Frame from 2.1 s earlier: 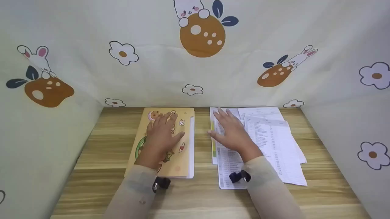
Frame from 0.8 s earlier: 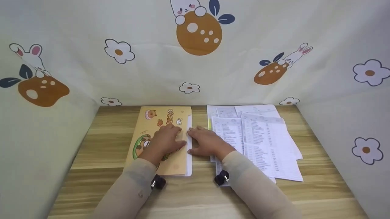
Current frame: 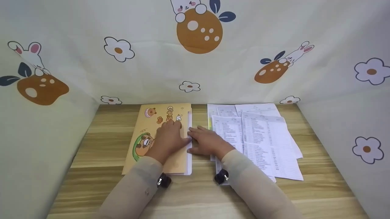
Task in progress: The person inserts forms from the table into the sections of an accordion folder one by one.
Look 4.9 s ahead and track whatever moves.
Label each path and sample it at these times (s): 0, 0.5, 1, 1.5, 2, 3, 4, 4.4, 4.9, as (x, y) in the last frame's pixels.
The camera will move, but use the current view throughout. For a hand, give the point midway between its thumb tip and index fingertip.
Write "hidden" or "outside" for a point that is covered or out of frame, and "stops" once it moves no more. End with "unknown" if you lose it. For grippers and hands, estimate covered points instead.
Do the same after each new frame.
left hand: (183, 136) (182, 130) (180, 123) (177, 121) (177, 119) (165, 109) (157, 106) stops

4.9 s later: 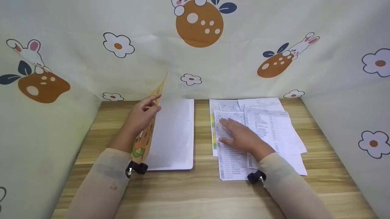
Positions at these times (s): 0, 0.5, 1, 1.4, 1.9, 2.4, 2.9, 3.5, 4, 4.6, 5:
right hand: (217, 131) (244, 131) (270, 135) (282, 139) (283, 140) (287, 140) (287, 139) (295, 149) (294, 149) (298, 144) (298, 143)

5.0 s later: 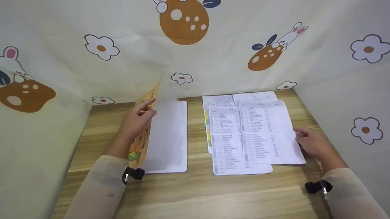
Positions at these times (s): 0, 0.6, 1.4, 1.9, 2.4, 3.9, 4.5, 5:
white printed form: (269, 131) (263, 125) (236, 114) (217, 113) (205, 115) (182, 118) (173, 122) (166, 125)
right hand: (293, 135) (286, 128) (261, 115) (244, 112) (232, 112) (208, 114) (194, 118) (182, 121)

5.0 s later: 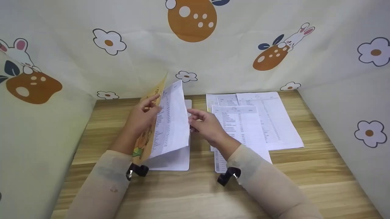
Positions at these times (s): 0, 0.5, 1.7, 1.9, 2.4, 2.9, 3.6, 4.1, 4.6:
white printed form: (169, 122) (167, 121) (162, 124) stops
right hand: (185, 118) (181, 119) (173, 123) (173, 124) (192, 120) (226, 119) (255, 122) (258, 131) (257, 133)

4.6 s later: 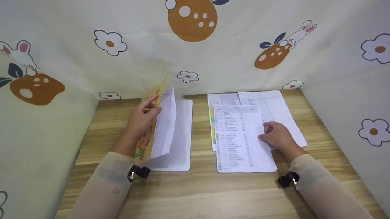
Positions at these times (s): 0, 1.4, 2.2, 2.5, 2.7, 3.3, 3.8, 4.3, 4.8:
white printed form: (243, 136) (243, 138) (242, 138) (241, 138) (240, 136) (235, 141) (234, 139) (232, 129) (219, 120)
right hand: (259, 133) (263, 128) (260, 125) (259, 123) (257, 120) (254, 130) (254, 130) (253, 122) (242, 115)

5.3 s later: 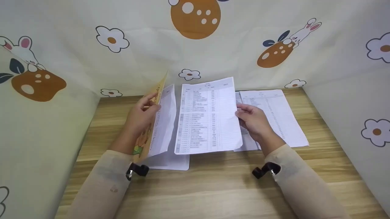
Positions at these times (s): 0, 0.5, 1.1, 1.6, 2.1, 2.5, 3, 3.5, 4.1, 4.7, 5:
white printed form: (208, 117) (197, 120) (189, 121) (182, 123) (178, 124) (175, 124) stops
right hand: (233, 111) (222, 111) (210, 112) (200, 114) (191, 115) (185, 118) (184, 120) (204, 116) (256, 111) (289, 113) (293, 118)

